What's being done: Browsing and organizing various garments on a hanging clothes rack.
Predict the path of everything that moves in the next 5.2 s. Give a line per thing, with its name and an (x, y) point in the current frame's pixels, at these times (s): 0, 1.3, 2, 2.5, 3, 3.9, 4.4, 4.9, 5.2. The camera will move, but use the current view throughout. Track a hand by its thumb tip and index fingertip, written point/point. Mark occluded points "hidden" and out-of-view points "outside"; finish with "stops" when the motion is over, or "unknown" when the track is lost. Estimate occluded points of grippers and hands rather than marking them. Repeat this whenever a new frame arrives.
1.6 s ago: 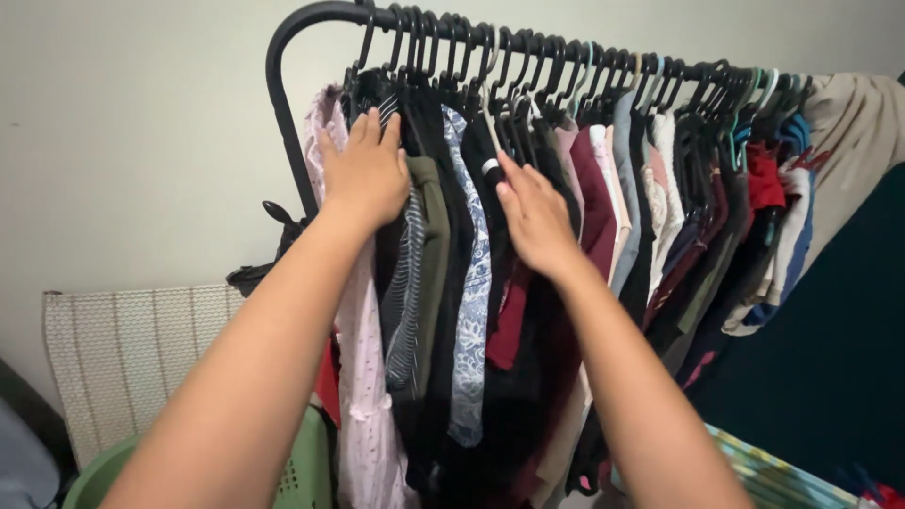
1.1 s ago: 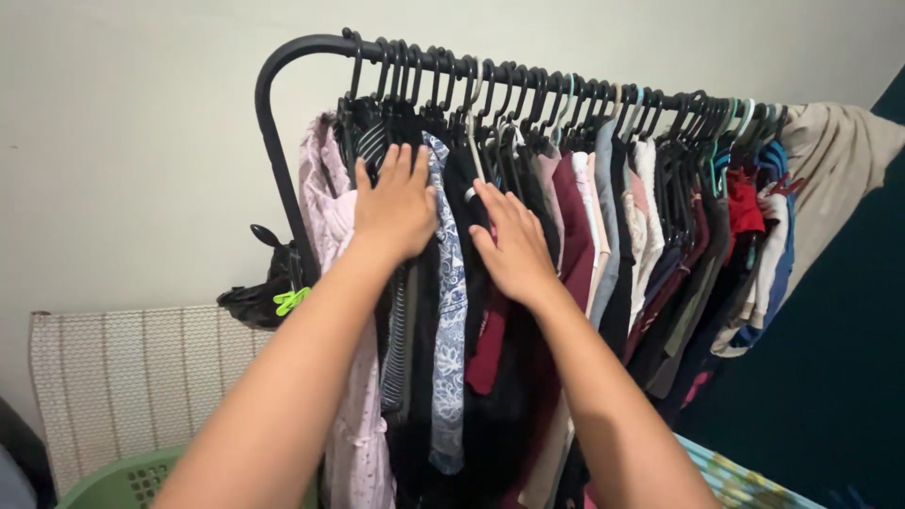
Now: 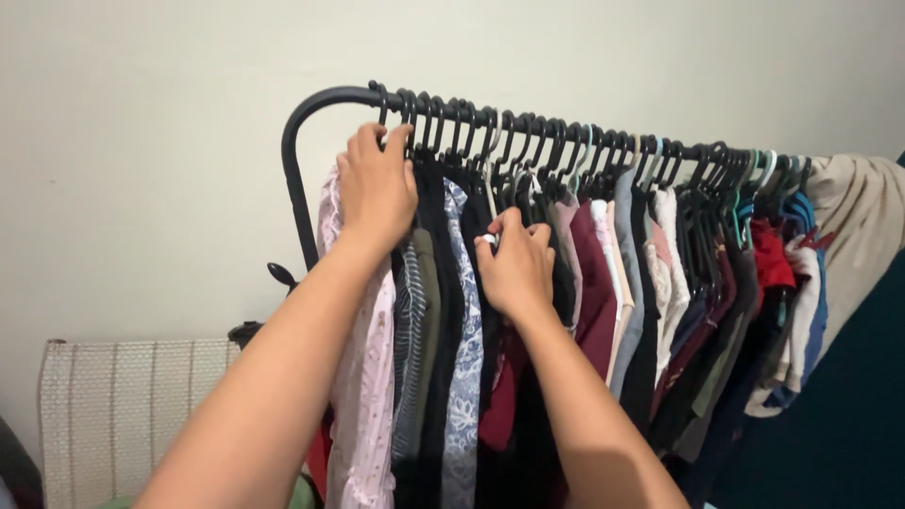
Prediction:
pale pink patterned garment on hanger: (365, 353) (360, 313) (355, 320) (356, 312) (353, 316) (366, 325) (368, 325) (360, 261) (360, 261)
dark striped garment on hanger: (410, 339) (404, 311) (406, 311) (406, 312) (407, 310) (407, 317) (407, 322) (409, 347) (409, 347)
left hand: (413, 168)/(404, 128) (390, 112)/(382, 77) (400, 113)/(398, 62) (408, 119)/(405, 81) (412, 129)/(406, 81) (437, 149)/(436, 93) (463, 148)/(458, 92) (503, 191)/(492, 131) (492, 190)/(495, 146)

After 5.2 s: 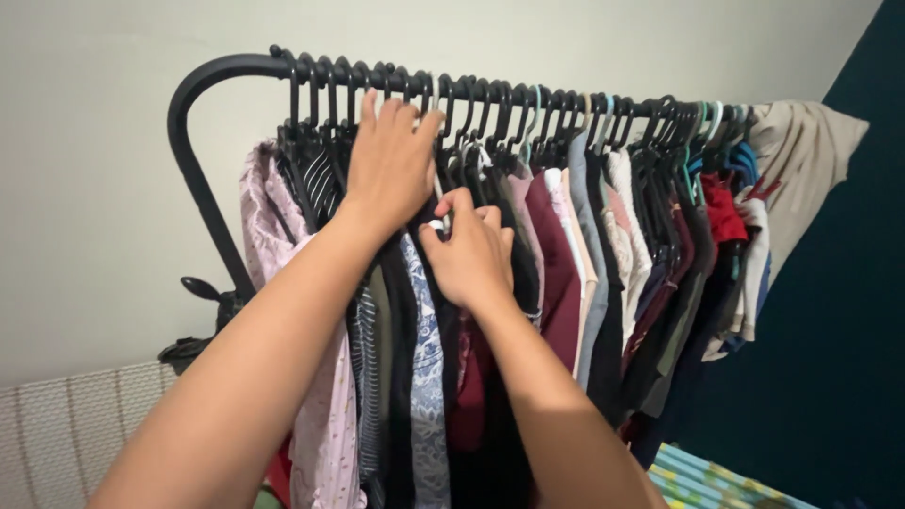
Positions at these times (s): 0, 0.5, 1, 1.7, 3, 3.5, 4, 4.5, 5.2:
left hand: (438, 164)/(437, 114) (424, 129)/(433, 60) (433, 145)/(425, 69) (427, 200)/(418, 163) (473, 235)/(461, 191) (479, 232)/(465, 189) (476, 234)/(463, 190) (481, 225)/(463, 181) (486, 223)/(498, 207)
right hand: (423, 232)/(443, 217) (422, 232)/(441, 217) (418, 230)/(437, 186) (444, 220)/(444, 190) (485, 245)/(503, 214) (494, 252)/(509, 219) (501, 243)/(512, 219) (526, 246)/(534, 205) (525, 238)/(522, 203)

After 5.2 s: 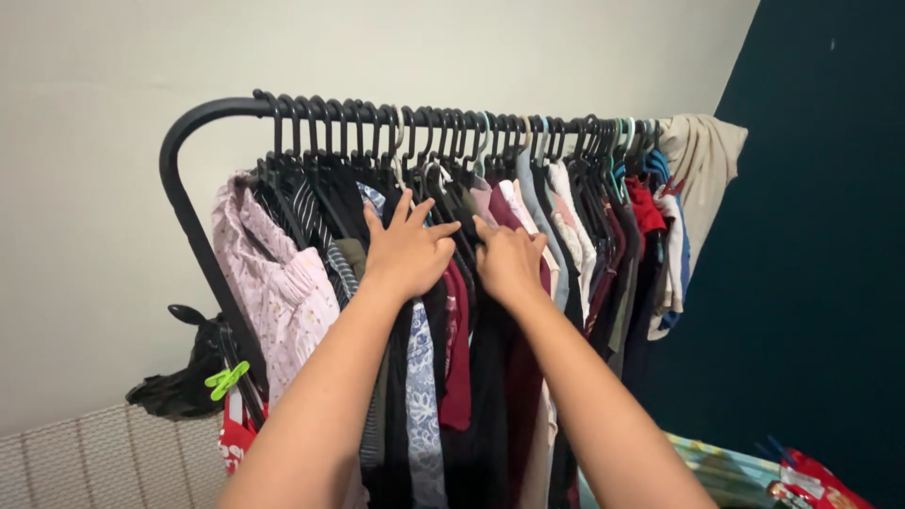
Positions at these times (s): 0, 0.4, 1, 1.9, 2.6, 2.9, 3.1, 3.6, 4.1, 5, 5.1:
maroon garment on hanger: (520, 361) (523, 349) (532, 348) (534, 339) (526, 324) stops
white and pale pink garment on hanger: (523, 219) (523, 219) (525, 210) (541, 277) (553, 312) stops
grey-blue garment on hanger: (544, 233) (544, 233) (544, 233) (544, 233) (540, 189) (544, 183) (542, 191) (539, 194) (541, 203) (548, 246) (548, 246)
right hand: (482, 252)/(476, 221) (482, 245)/(478, 231) (492, 241)/(489, 214) (513, 231)/(518, 222) (520, 221)/(519, 210) (521, 226)/(524, 205) (521, 230)/(520, 209) (531, 220)/(529, 229) (535, 223)/(546, 204) (547, 227)/(545, 205) (548, 226)/(544, 206)

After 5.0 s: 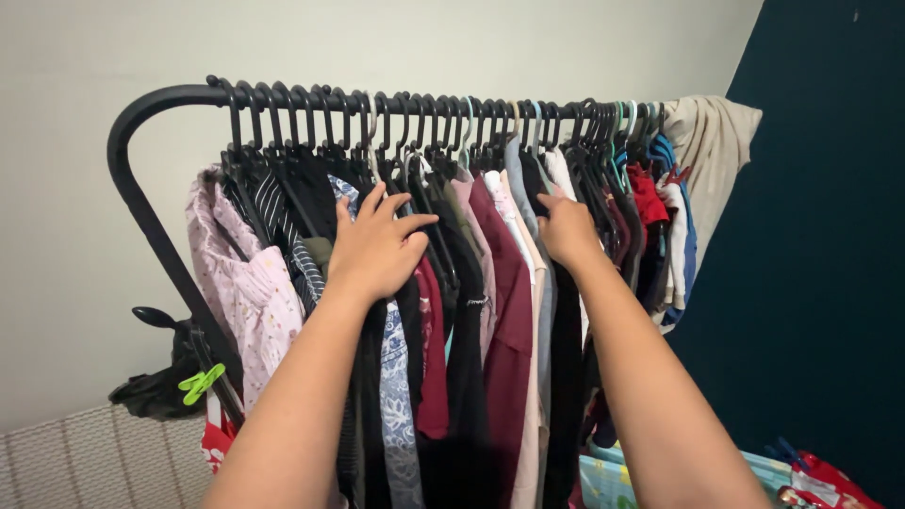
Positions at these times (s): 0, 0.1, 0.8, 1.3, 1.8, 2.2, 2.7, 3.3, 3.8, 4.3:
cream and pink garment on hanger: (564, 205) (564, 206) (560, 222) (558, 221) (557, 222) (559, 221) (563, 222) (568, 228) stops
dark burgundy garment on hanger: (617, 243) (617, 243) (617, 243) (617, 243) (617, 243) (617, 243) (617, 243) (605, 277) stops
right hand: (540, 219)/(539, 196) (541, 217)/(538, 196) (548, 218)/(552, 204) (556, 218)/(545, 191) (556, 228)/(556, 201) (570, 229)/(573, 217) (580, 230)/(587, 222) (584, 224)/(587, 208) (594, 224)/(603, 211) (593, 242)/(599, 227)

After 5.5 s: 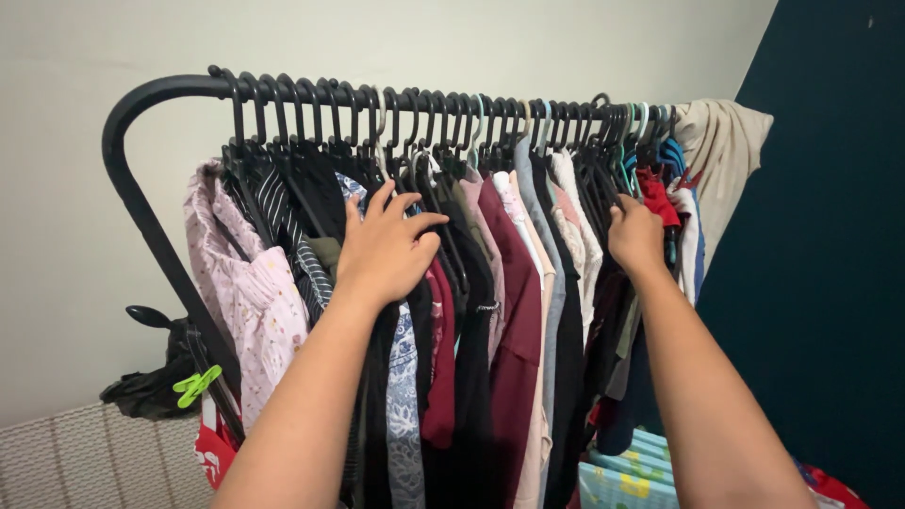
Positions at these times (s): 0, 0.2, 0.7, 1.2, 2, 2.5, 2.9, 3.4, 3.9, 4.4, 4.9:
white and pale pink garment on hanger: (546, 311) (546, 311) (546, 311) (546, 311) (546, 311) (546, 311) (546, 311) (540, 319) (563, 318) stops
grey-blue garment on hanger: (549, 242) (549, 242) (549, 242) (549, 242) (549, 242) (549, 242) (549, 242) (542, 241) (553, 193) (547, 191) (549, 186)
cream and pink garment on hanger: (575, 225) (575, 225) (575, 225) (575, 225) (575, 225) (575, 225) (575, 225) (575, 225) (584, 204) (583, 199) (594, 199)
dark burgundy garment on hanger: (615, 280) (614, 280) (617, 275) (616, 277) (623, 281) (627, 262) (614, 275) (645, 253) stops
left hand: (429, 238)/(441, 224) (429, 238)/(440, 222) (432, 237)/(443, 222) (433, 238)/(443, 222) (431, 237)/(443, 220) (431, 236)/(442, 220) (429, 235)/(441, 219) (426, 235)/(437, 219) (429, 251)/(424, 218) (442, 247)/(422, 187) (441, 243)/(434, 208)
right hand: (613, 206)/(615, 193) (614, 210)/(618, 198) (622, 209)/(618, 216) (613, 236)/(633, 231) (637, 247)/(645, 232) (654, 214)/(649, 200) (608, 236)/(612, 228) (515, 233)/(528, 203) (550, 231)/(553, 203) (540, 236)/(549, 204) (540, 240)/(555, 212)

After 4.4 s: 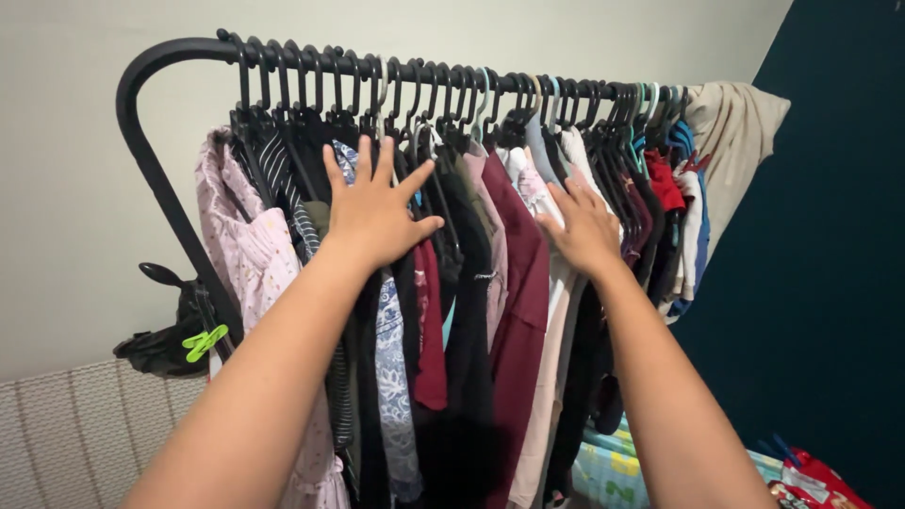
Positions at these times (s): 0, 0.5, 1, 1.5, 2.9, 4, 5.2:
blue and white floral garment on hanger: (389, 322) (389, 322) (389, 322) (389, 322) (398, 329) (409, 325) (409, 325)
maroon garment on hanger: (520, 303) (520, 303) (520, 303) (520, 303) (552, 322) (525, 317) (505, 320)
white and pale pink garment on hanger: (559, 294) (559, 291) (556, 287) (554, 288) (554, 221) stops
grey-blue garment on hanger: (549, 170) (550, 164) (546, 160) (545, 160) (570, 213) stops
cream and pink garment on hanger: (583, 177) (590, 176) (587, 176) (594, 197) stops
left hand: (440, 222)/(422, 160) (438, 217)/(434, 183) (441, 213)/(437, 179) (444, 212)/(439, 180) (410, 197)/(412, 162) (427, 203)/(416, 157) (364, 203)/(346, 157)
right hand: (540, 216)/(552, 184) (541, 220)/(557, 193) (540, 210)/(553, 197) (527, 217)/(549, 195) (501, 223)/(488, 186) (444, 220)/(442, 182) (438, 219)/(440, 187)

